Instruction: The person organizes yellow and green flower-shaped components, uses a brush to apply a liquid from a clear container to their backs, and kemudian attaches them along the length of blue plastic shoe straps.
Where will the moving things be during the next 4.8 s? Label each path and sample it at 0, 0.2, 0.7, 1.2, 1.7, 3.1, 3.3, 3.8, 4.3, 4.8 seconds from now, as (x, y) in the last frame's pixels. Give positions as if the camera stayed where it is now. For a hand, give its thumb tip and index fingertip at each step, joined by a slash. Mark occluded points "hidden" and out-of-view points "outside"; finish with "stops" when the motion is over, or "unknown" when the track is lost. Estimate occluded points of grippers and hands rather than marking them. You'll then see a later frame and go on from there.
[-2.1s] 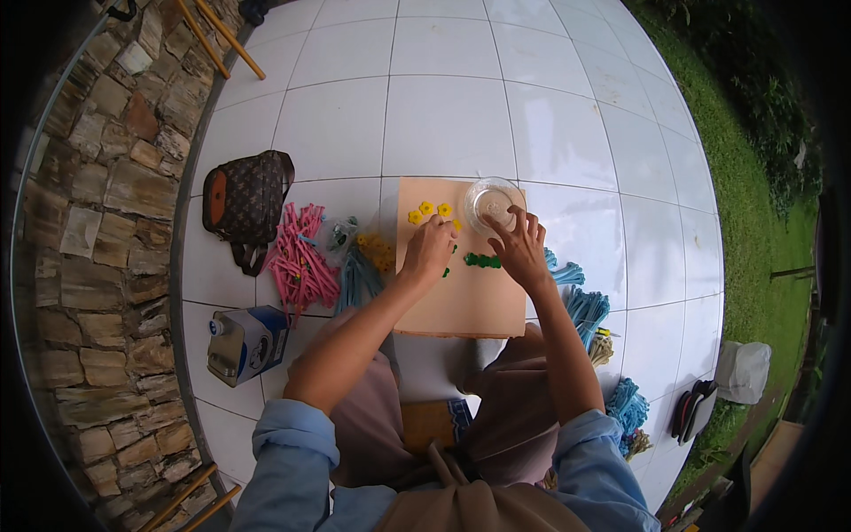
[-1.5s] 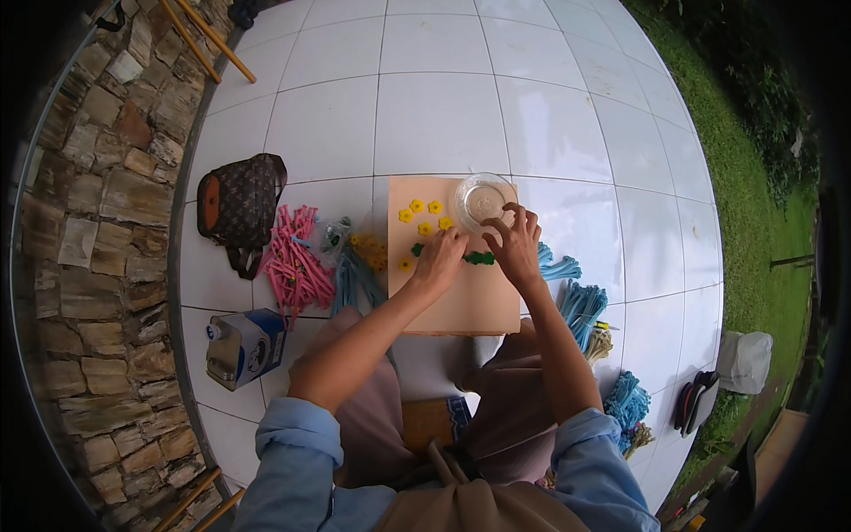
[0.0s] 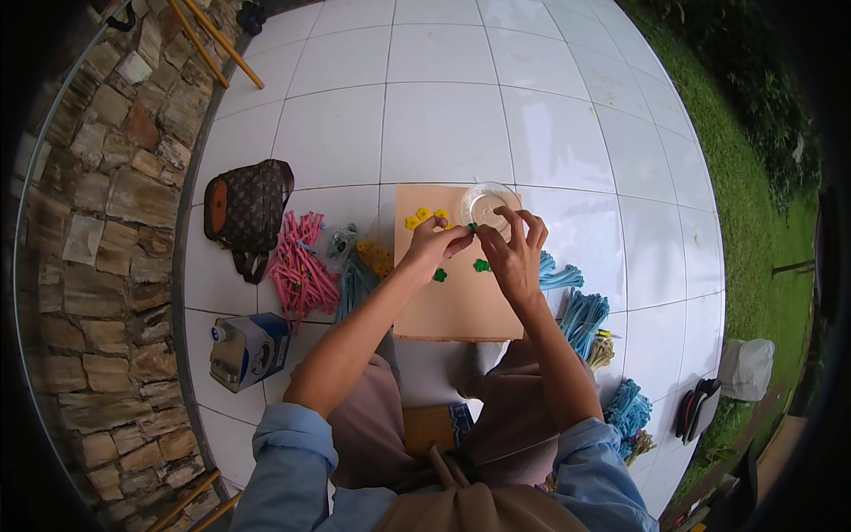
green plastic flower: (472, 227) (468, 234) (459, 258) stops
green plastic flower: (480, 265) (480, 265) (480, 265) (480, 265) (480, 265) (476, 234) (487, 228) (491, 229) (487, 214) (489, 221)
left hand: (465, 226)/(446, 222) (461, 231)/(450, 228) (455, 242)/(454, 230) (464, 229)/(456, 206) (464, 233)/(452, 211) (472, 236)/(473, 228) (475, 227)/(479, 220) (483, 230)/(485, 216) (481, 222)/(481, 205) (482, 225)/(483, 208)
right hand: (488, 241)/(485, 229) (490, 237)/(492, 225) (508, 244)/(501, 223) (496, 251)/(489, 230) (490, 252)/(478, 229) (523, 258)/(514, 242) (510, 258)/(505, 237) (509, 253)/(502, 227) (503, 264)/(497, 218) (505, 263)/(494, 225)

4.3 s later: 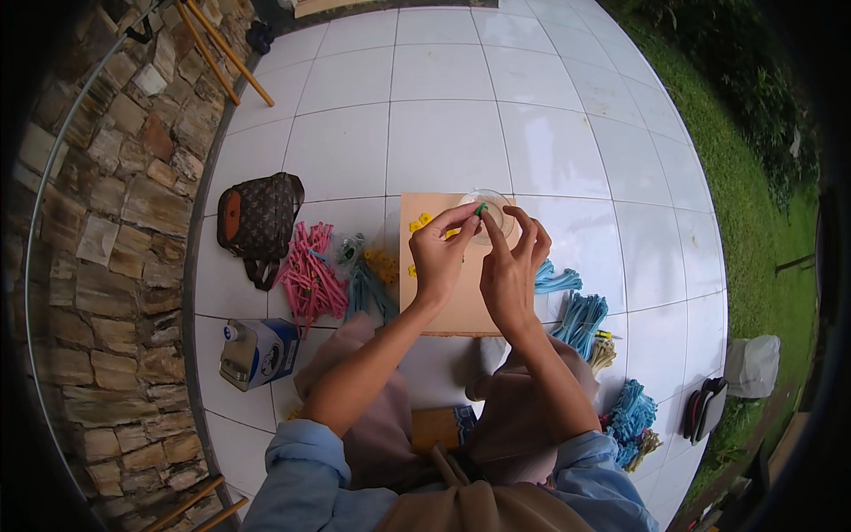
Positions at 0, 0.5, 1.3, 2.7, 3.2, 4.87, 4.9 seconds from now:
green plastic flower: (480, 210) (482, 216) (469, 280) stops
green plastic flower: (489, 265) (489, 265) (489, 265) (489, 265) (489, 265) (490, 220) (491, 219)
left hand: (475, 219)/(476, 204) (477, 222)/(478, 207) (464, 272)/(464, 269) (462, 235)/(459, 208) (456, 236)/(455, 209) (480, 220)/(484, 217) (481, 221)/(485, 217)
right hand: (497, 256)/(489, 213) (500, 256)/(488, 222) (495, 246)/(500, 220) (487, 247)/(478, 227) (493, 251)/(482, 238) (503, 236)/(499, 219) (502, 236)/(499, 219)

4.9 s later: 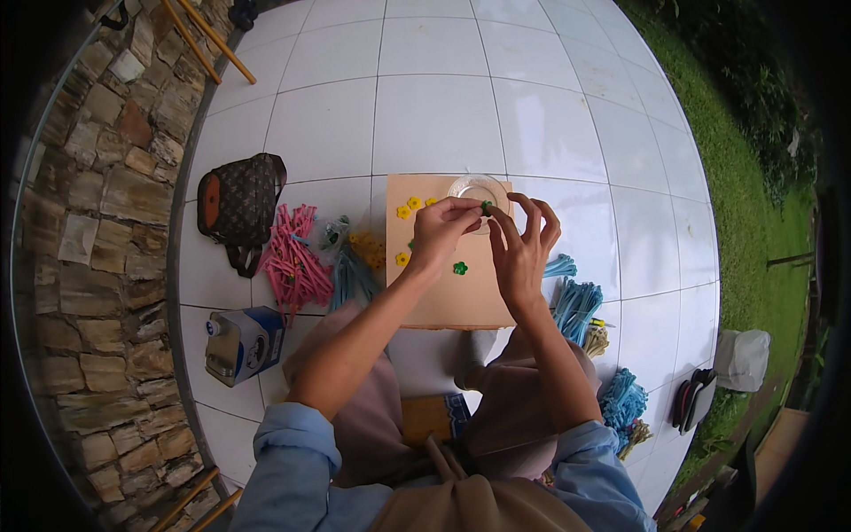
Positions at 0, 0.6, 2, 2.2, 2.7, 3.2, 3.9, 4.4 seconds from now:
green plastic flower: (487, 207) (485, 202) (472, 253) stops
left hand: (476, 209)/(479, 204) (474, 204)/(476, 200) (457, 232)/(448, 194) (456, 233)/(448, 195) (455, 232)/(447, 194) (452, 232)/(444, 193) (455, 232)/(443, 194) (467, 257)/(458, 247)
right hand: (498, 226)/(495, 207) (502, 223)/(499, 205) (480, 234)/(480, 201) (479, 227)/(475, 202) (483, 235)/(469, 217) (488, 241)/(474, 228) (482, 248)/(471, 233) (505, 245)/(494, 235)

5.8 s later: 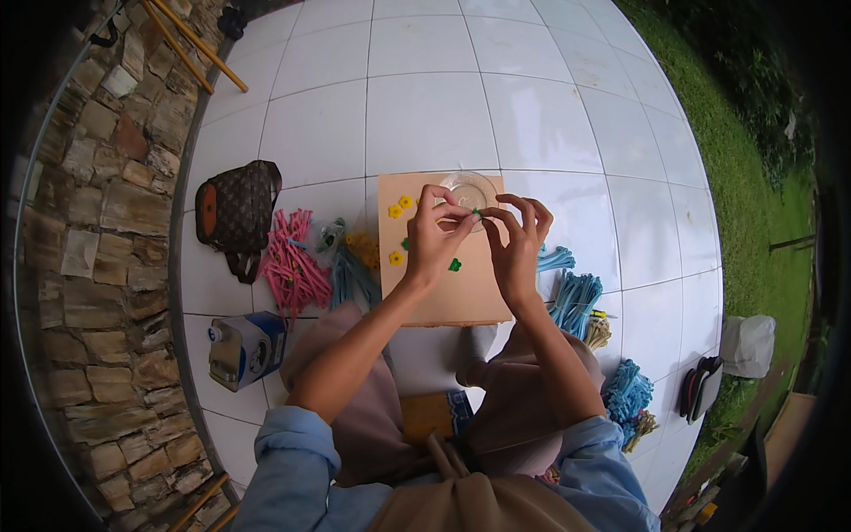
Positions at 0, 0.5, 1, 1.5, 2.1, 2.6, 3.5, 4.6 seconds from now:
blue plastic shoe straps: hidden hidden hidden hidden hidden hidden (361, 283) (320, 272)
green plastic flower: (476, 214) (481, 205) (482, 213) (475, 248) stops
left hand: (474, 215)/(452, 201) (474, 210)/(468, 197) (475, 216)/(475, 204) (472, 244)/(472, 240) (469, 230)/(451, 234) (323, 239)/(317, 255) (350, 291)/(342, 280) (323, 267)/(307, 228)
right hand: (488, 225)/(487, 214) (501, 222)/(494, 204) (503, 211)/(508, 201) (492, 246)/(493, 229) (489, 235)/(500, 231) (348, 237)/(365, 236) (371, 286)/(375, 281) (328, 277)/(323, 259)

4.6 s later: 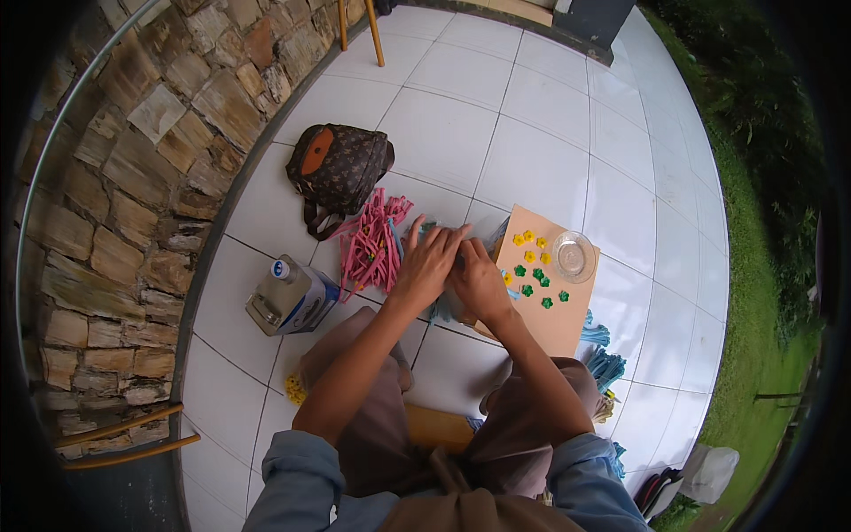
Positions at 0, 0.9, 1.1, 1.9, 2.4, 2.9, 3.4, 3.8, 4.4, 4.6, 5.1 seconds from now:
blue plastic shoe straps: (448, 259) (599, 273) (592, 277) (557, 276) (533, 278) (513, 279) (545, 274) (544, 268) (501, 262) (496, 267) (519, 267)
left hand: (449, 256)/(463, 216) (569, 272)/(570, 260) (564, 276)/(562, 259) (558, 269)/(555, 287) (534, 231)/(534, 214) (506, 213)/(508, 202) (541, 281)/(543, 276) (533, 258)/(544, 267) (517, 236)/(517, 255) (517, 247)/(518, 269) (532, 245)/(529, 263)
right hand: (453, 267)/(456, 250) (612, 280)/(615, 254) (621, 288)/(623, 258) (586, 272)/(586, 238) (534, 268)/(524, 253) (509, 281)/(500, 267) (560, 270)/(560, 257) (581, 289)/(599, 267) (605, 289)/(603, 278) (627, 287)/(615, 292) (553, 306)/(562, 289)

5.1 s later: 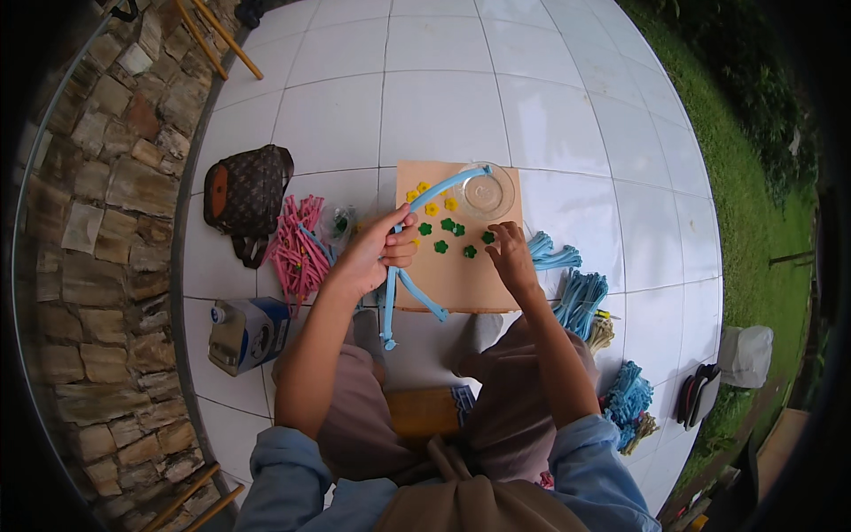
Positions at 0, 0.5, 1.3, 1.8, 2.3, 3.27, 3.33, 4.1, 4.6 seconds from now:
blue plastic shoe straps: (398, 234) (410, 229) (381, 220) (391, 217) (403, 215) (400, 217) (400, 217) (396, 219) (286, 202)
green plastic flower: (488, 237) (490, 235) (424, 232) (431, 209) (406, 200) (400, 201) (400, 200) (406, 201) (268, 167)
left hand: (404, 204)/(408, 225) (422, 197)/(418, 218) (425, 223)/(389, 220) (390, 204)/(405, 228) (403, 212)/(414, 225) (396, 209)/(404, 233) (394, 207)/(403, 231) (390, 208)/(402, 232) (284, 198)/(307, 187)
right hand: (490, 250)/(491, 228) (490, 240)/(491, 225) (438, 232)/(463, 188) (446, 207)/(481, 175) (430, 203)/(471, 186) (417, 203)/(454, 174) (417, 202)/(458, 169) (425, 192)/(470, 155) (371, 230)/(388, 186)

